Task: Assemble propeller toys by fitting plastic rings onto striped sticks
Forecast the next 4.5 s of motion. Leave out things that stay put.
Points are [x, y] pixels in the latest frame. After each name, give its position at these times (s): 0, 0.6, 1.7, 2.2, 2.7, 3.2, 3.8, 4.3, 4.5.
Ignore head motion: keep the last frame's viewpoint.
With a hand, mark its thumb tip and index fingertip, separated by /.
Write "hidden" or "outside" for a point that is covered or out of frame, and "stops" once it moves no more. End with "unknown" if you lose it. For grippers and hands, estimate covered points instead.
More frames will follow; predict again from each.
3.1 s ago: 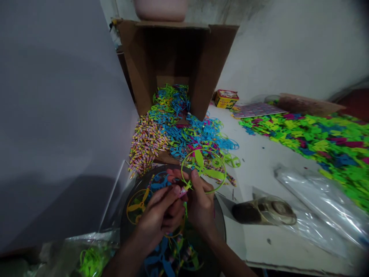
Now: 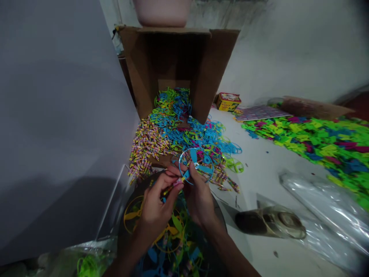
blue propeller ring: [196, 166] [197, 171] [165, 195] [165, 195] [165, 195] hidden hidden hidden hidden
blue propeller ring: hidden hidden hidden [187, 156] [183, 165] [182, 190] [180, 193] [178, 197] [175, 216]
striped stick: hidden hidden hidden hidden hidden [160, 166] [166, 172] [162, 175] [166, 204]
left hand: [180, 185]/[179, 183] [178, 190]/[178, 187] [151, 176]/[155, 173] unknown

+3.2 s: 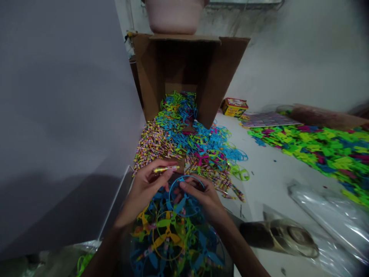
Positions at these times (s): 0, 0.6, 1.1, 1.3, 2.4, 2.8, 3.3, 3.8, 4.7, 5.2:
blue propeller ring: [187, 195] [185, 198] [183, 202] [180, 221] stops
striped stick: [166, 169] [171, 176] [168, 178] [170, 208] hidden hidden hidden hidden hidden hidden
pink propeller ring: hidden hidden hidden hidden [199, 154] [191, 168] [189, 187] [188, 191] [197, 206] [197, 206]
striped stick: hidden hidden hidden hidden hidden [165, 182] [165, 160] [165, 167] [172, 218] [172, 218]
left hand: [173, 170]/[174, 165] [174, 172]/[173, 180] [173, 180]/[172, 186] [162, 178]/[164, 186] [146, 171]/[150, 168] [169, 172]/[167, 176] [166, 155]/[166, 161] [167, 162]/[164, 172] [159, 173]/[160, 183] unknown
right hand: [181, 184]/[180, 189] [180, 189]/[177, 197] [177, 193]/[175, 199] [196, 166]/[188, 170] [203, 154]/[200, 151] [190, 168]/[189, 164] [185, 179]/[184, 178] [181, 178]/[179, 180] [206, 166]/[195, 167] [194, 168]/[194, 162]

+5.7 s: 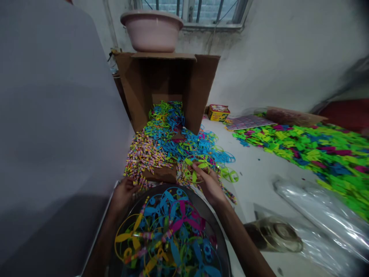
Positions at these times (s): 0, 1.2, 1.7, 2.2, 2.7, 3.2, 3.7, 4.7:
green propeller ring: [195, 169] [172, 250] [182, 273] [183, 274] [185, 274] outside outside outside
striped stick: hidden [159, 204] [159, 216] [155, 223] [159, 216] [161, 221] [160, 225] [157, 237]
left hand: [142, 185]/[137, 183] [169, 202]/[167, 209] [160, 213]/[164, 216] [158, 223]/[163, 223] [160, 213]/[165, 217] [163, 220]/[166, 222] [161, 223]/[164, 224] [161, 240]/[163, 244]
right hand: [194, 165]/[193, 167] [166, 239]/[170, 246] [172, 246]/[173, 254] [174, 247]/[182, 255] [175, 251]/[177, 258] [172, 255]/[176, 265] [169, 255]/[172, 263] [165, 269]/outside

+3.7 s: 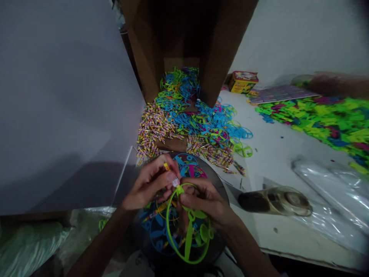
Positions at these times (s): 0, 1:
green propeller ring: [190, 223] [186, 236]
striped stick: [171, 176] [168, 186]
left hand: [172, 174]/[175, 177] [172, 187]/[173, 191]
right hand: [179, 197]/[180, 204] [175, 207]/[176, 217]

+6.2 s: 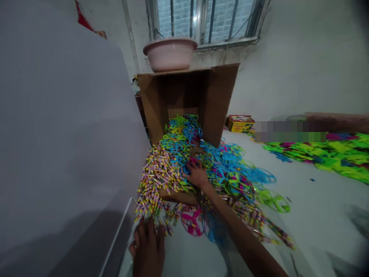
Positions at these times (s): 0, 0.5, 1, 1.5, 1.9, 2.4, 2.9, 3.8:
green propeller ring: hidden hidden hidden [201, 210] [204, 210] [210, 224] outside outside
striped stick: hidden hidden [174, 253] [172, 250] [175, 254] outside outside outside
left hand: [159, 228]/[152, 217] [155, 220]/[155, 214] [175, 248]/[170, 247] [176, 251]/[170, 243] [177, 253]/[173, 245] outside unknown
right hand: [183, 173]/[186, 165] [209, 187]/[205, 180] [200, 223]/[202, 203] [204, 213]/[203, 208] [213, 204]/[210, 197] [214, 219]/[212, 210] outside outside

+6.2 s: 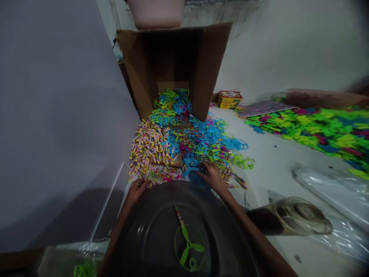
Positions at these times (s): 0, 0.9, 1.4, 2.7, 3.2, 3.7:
blue propeller ring: [196, 175] [196, 181] [198, 186] [202, 196] [202, 199] [197, 188]
striped stick: hidden [163, 182] [166, 195] [167, 207] [168, 208] [165, 196]
right hand: [194, 169]/[199, 169] [187, 182]/[188, 180] [184, 185]/[192, 182] [189, 197]/[193, 194] [186, 201]/[190, 198] [211, 181]/[195, 178]

